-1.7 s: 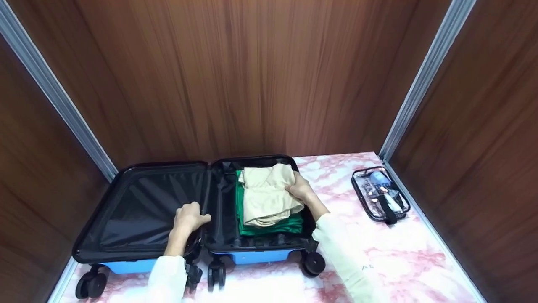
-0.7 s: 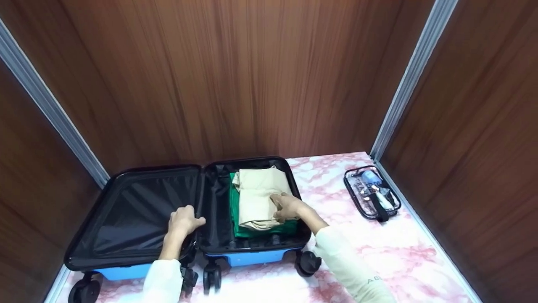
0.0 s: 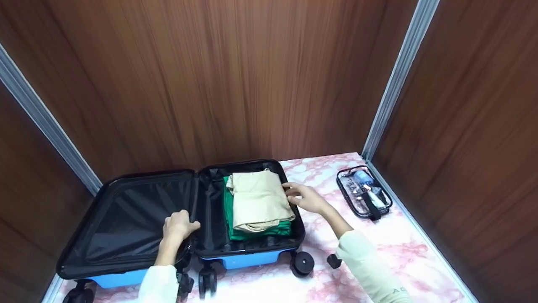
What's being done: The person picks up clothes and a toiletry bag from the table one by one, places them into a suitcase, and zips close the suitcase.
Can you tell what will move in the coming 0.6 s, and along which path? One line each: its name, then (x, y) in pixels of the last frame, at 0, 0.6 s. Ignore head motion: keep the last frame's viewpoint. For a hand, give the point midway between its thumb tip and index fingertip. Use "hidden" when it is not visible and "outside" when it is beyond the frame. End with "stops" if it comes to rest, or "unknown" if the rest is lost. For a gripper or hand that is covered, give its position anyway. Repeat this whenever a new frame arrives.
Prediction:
right hand: (290, 189) (323, 187)

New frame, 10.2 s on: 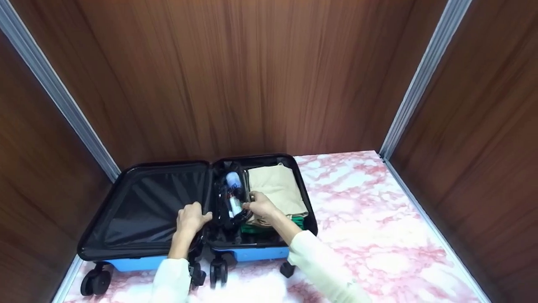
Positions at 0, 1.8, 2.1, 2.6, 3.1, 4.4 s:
left hand: (209, 210) (143, 254) (144, 250) (148, 243) (134, 231) unknown
right hand: (248, 198) (313, 207) stops

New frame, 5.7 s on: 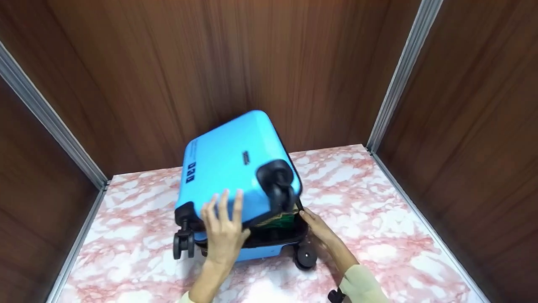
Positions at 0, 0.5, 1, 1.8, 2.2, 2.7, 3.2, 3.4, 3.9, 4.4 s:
blue wheeled suitcase: (242, 185) (249, 193) (251, 195) stops
left hand: (250, 208) (263, 209) (266, 218) (181, 231) (195, 214) (198, 225) (199, 234) (197, 240) (199, 243) (203, 248)
right hand: (304, 206) (298, 204) (304, 208) (318, 185) (292, 186) unknown

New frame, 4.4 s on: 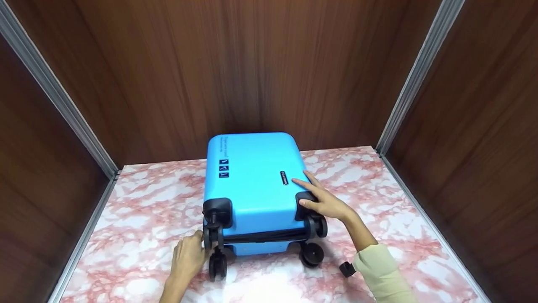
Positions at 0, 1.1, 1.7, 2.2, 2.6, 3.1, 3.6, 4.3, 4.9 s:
left hand: (211, 240) (227, 250) (230, 246) (234, 241) (235, 244) (239, 249) (247, 250) (287, 244) (303, 242)

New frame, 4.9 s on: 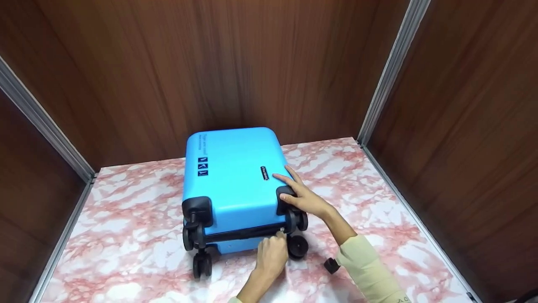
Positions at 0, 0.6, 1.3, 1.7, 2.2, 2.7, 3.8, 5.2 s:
blue wheeled suitcase: (237, 189) (237, 189) (237, 189) (237, 189) (235, 190) (225, 189) (226, 184) (234, 193)
left hand: (286, 236) (300, 236) (266, 249) (205, 228) (193, 219) (168, 205) (200, 206) (178, 186)
right hand: (281, 183) (281, 183) (287, 182) (287, 183) (285, 188) (267, 205) (282, 143) (301, 193)

